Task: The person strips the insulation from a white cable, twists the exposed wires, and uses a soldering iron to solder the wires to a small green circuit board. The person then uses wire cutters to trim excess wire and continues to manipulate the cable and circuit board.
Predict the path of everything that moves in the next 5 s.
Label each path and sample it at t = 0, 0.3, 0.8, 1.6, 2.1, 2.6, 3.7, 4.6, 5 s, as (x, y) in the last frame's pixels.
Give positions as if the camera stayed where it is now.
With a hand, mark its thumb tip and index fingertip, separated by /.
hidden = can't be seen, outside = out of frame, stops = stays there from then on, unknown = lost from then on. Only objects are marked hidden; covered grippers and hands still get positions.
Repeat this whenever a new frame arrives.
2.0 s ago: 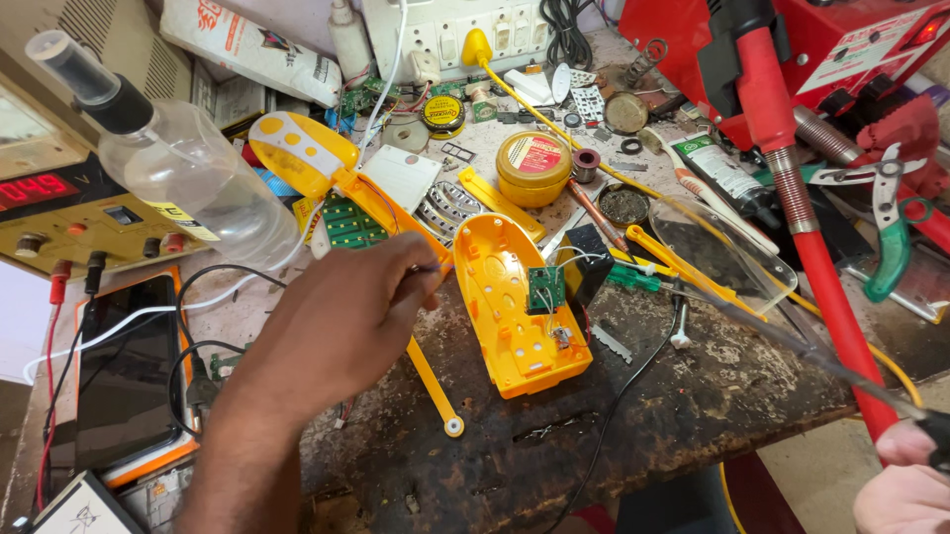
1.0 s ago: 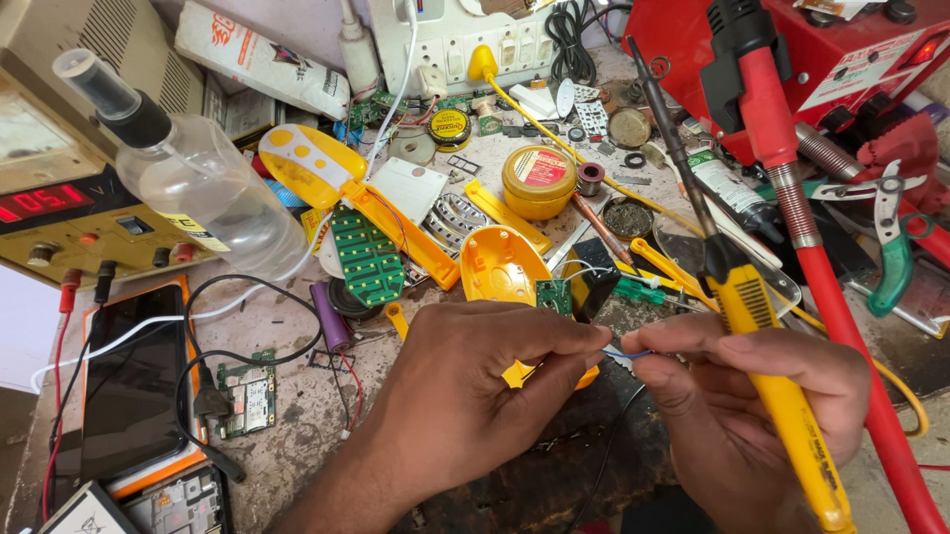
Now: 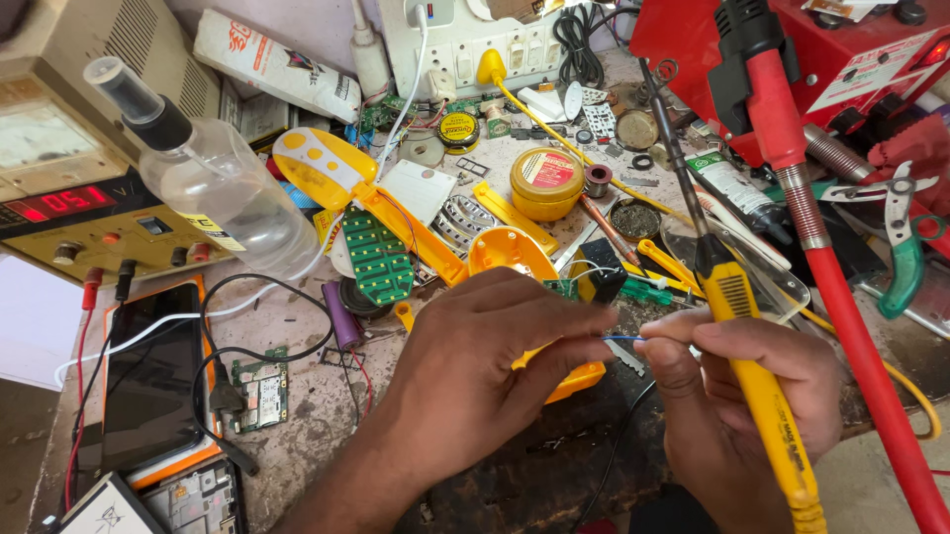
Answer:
yellow soldering iron: (738, 314) (723, 321) (905, 135) (779, 26) (716, 82) stops
short thin blue wire: (622, 338) (621, 348) hidden hidden hidden hidden (415, 351) hidden hidden
white USB cable: hidden hidden hidden hidden hidden hidden (244, 411) (354, 280) (584, 245)
left hand: (605, 368)/(601, 308) (593, 365)/(604, 334) (440, 316)/(444, 310) (438, 283)/(446, 256) (439, 255)/(443, 233) (467, 260)/(465, 240) (222, 379)/(132, 388) (394, 326)/(351, 228) (556, 269)/(546, 214)
right hand: (667, 351)/(726, 336) (651, 359)/(708, 340) (897, 163)/(915, 129) (733, 39)/(733, 48) (667, 135)/(724, 79) (714, 303)/(726, 271) (728, 294)/(724, 277) (718, 298)/(717, 277) (668, 299)/(670, 233)

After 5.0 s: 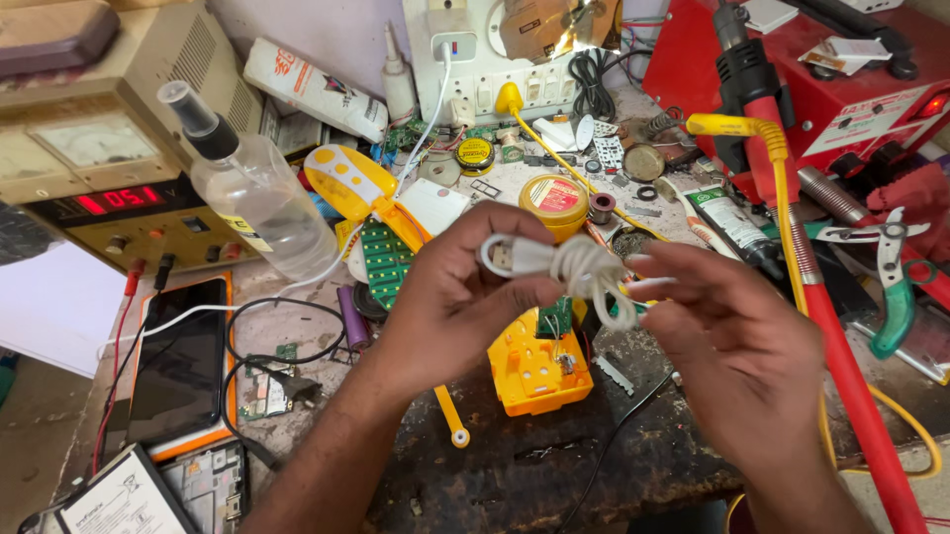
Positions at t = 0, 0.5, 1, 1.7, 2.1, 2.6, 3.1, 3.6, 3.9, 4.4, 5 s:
white USB cable: (582, 267) (590, 273) (604, 287) (600, 345) (601, 323) (583, 314) (594, 349) (646, 302) (732, 358) (697, 472) (624, 475)
left hand: (554, 287)/(548, 236) (547, 288)/(566, 249) (575, 317)/(553, 284) (577, 325)/(572, 308) (571, 285)/(563, 286) (556, 299)/(540, 285) (562, 354)/(553, 347) (590, 330)/(599, 316) (644, 455)/(669, 421) (642, 457)/(689, 407) (632, 392)/(598, 384)
right hand: (660, 323)/(665, 261) (628, 293)/(633, 243) (616, 304)/(627, 264) (621, 408)/(609, 315) (620, 330)/(627, 313) (584, 352)/(613, 318) (620, 383)/(633, 343) (676, 315)/(726, 254) (776, 308)/(786, 242) (646, 428)/(644, 356) (882, 282)/(907, 277)

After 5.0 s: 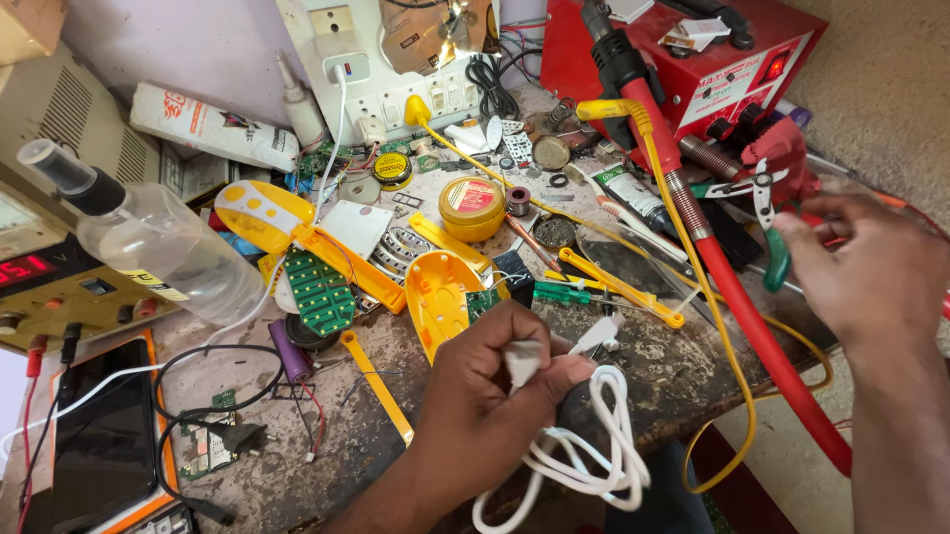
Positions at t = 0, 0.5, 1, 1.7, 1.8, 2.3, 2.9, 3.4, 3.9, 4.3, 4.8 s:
white USB cable: (582, 445) (568, 418) (569, 410) (549, 443) (533, 365) (631, 422) (514, 427) (504, 392) (499, 392) (503, 398) (490, 415)
green-handled wire cutters: (764, 208) (767, 203) (790, 321) (578, 407) (599, 397) (661, 479) (685, 445) (608, 336) (598, 248) (588, 257) (593, 251)
left hand: (576, 365)/(544, 365) (561, 340)/(572, 330) (561, 346)/(571, 321) (560, 347)/(563, 332) (564, 350)/(567, 336) (607, 442)/(619, 434) (522, 329)/(542, 325) (501, 310)/(520, 306) (497, 310)/(509, 316) (498, 314)/(512, 322) (509, 324)/(526, 324)
right hand: (771, 224)/(790, 217) (767, 241)/(802, 214) (784, 324)/(793, 277) (559, 489)/(588, 344) (598, 466)/(602, 336) (631, 467)/(635, 398) (663, 510)/(660, 407) (595, 362)/(639, 265) (568, 246)/(651, 173) (591, 208)/(636, 184) (598, 223)/(654, 216)

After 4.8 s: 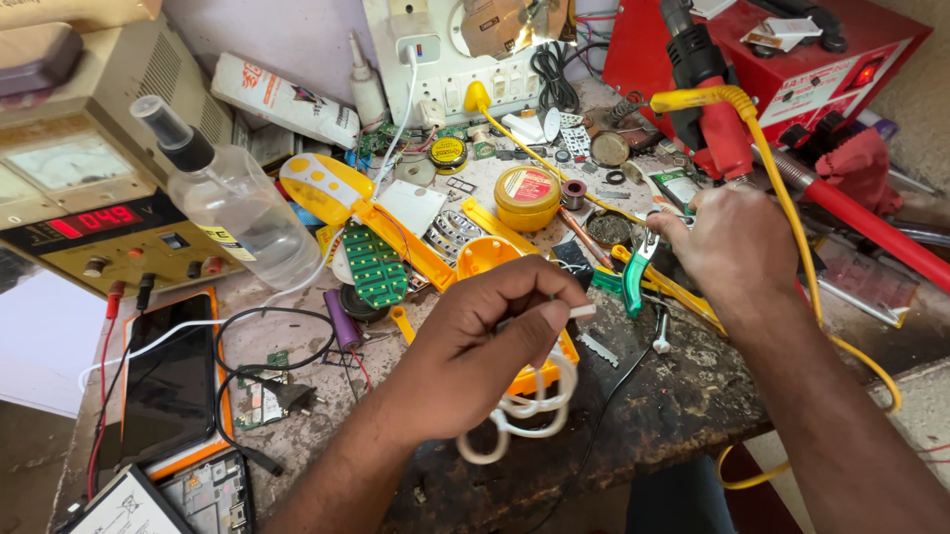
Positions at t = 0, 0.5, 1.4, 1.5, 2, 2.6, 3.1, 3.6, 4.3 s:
white USB cable: (531, 403) (515, 388) (492, 507) (498, 491) (489, 461) (486, 462) (497, 466) (538, 461) (512, 462)
small metal cutter blade: (598, 349) (592, 348) hidden hidden hidden (653, 417) (682, 386) (616, 368) (589, 374)
yellow lamp housing with circuit board and battery: (509, 309) (509, 309) (509, 301) (505, 288) (499, 272) stops
thin yellow plastic arm: (405, 326) (426, 368) (402, 373) stops
left hand: (559, 316)/(575, 318) (528, 310)/(548, 282) (543, 400)/(546, 380) (543, 381)/(541, 364) (543, 371)/(550, 364) (542, 362)/(546, 351) (573, 371)/(572, 357) (565, 366)/(562, 358) (569, 361)/(566, 361)
right hand: (648, 225)/(708, 223) (595, 371)/(591, 338) (616, 351)/(603, 339) (610, 346)/(605, 331) (614, 346)/(563, 331) (671, 436)/(666, 411) (677, 392)/(696, 385) (634, 375)/(627, 355) (601, 377)/(599, 360)

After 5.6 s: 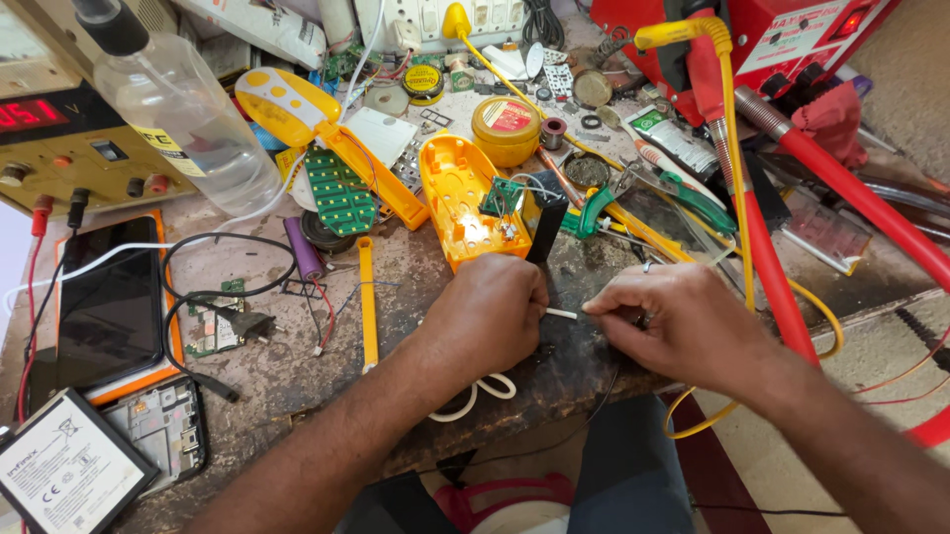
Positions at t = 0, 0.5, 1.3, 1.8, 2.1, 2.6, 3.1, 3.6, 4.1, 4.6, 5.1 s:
white USB cable: (478, 393) (482, 392) (477, 388) (477, 388) (479, 387) (475, 388) (473, 387) (538, 376) (563, 357) (567, 362) (561, 366)
left hand: (527, 311)/(531, 312) (535, 311)/(537, 311) (530, 309)/(533, 309) (533, 308)/(535, 309) (534, 306)/(538, 307) (533, 306)/(538, 304) (533, 306)/(536, 307) (573, 284)/(572, 270) (585, 275)/(580, 266) (590, 284)/(581, 282) (580, 271)/(579, 248)
right hand: (601, 326)/(590, 307) (578, 320)/(568, 306) (587, 328)/(579, 314) (577, 318)/(567, 305) (576, 320)/(568, 307) (570, 323)/(564, 310) (598, 328)/(595, 311) (612, 273)/(607, 254) (629, 275)/(621, 254) (622, 281)/(614, 270) (615, 271)/(603, 262)

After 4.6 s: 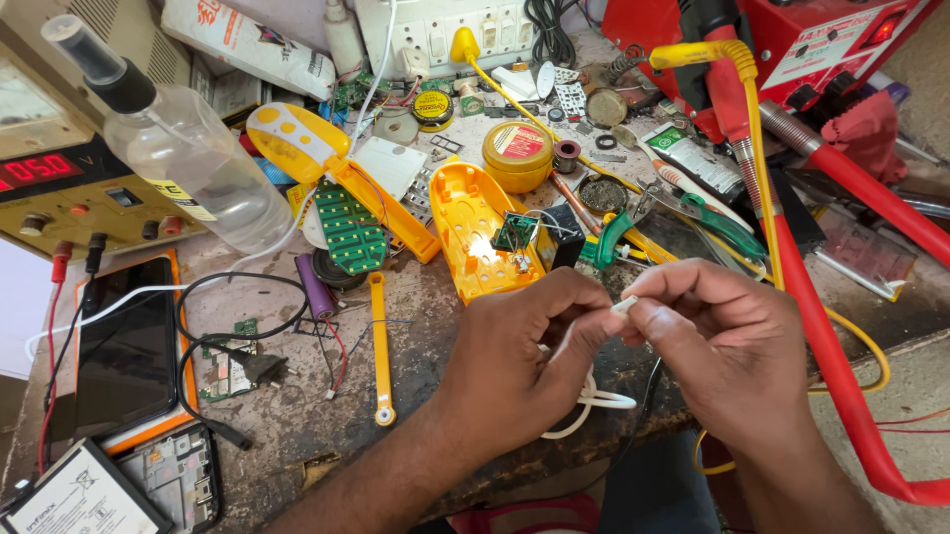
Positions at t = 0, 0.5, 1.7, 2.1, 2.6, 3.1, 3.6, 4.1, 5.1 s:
white USB cable: (588, 398) (582, 402) (581, 388) (585, 389) (591, 384) (598, 385) (596, 383) (596, 368) (599, 377)
left hand: (611, 318)/(600, 315) (600, 307)/(598, 282) (587, 306)/(583, 291) (584, 304)/(589, 305) (584, 298)/(589, 294) (589, 306)/(594, 297) (597, 302)/(601, 298) (581, 294)/(574, 304) (592, 306)/(603, 320)
right hand: (644, 309)/(635, 298) (637, 298)/(623, 288) (619, 299)/(613, 287) (615, 300)/(607, 289) (608, 310)/(612, 284) (631, 304)/(623, 289) (620, 303)/(610, 292) (599, 295)/(593, 289) (619, 326)/(618, 281)

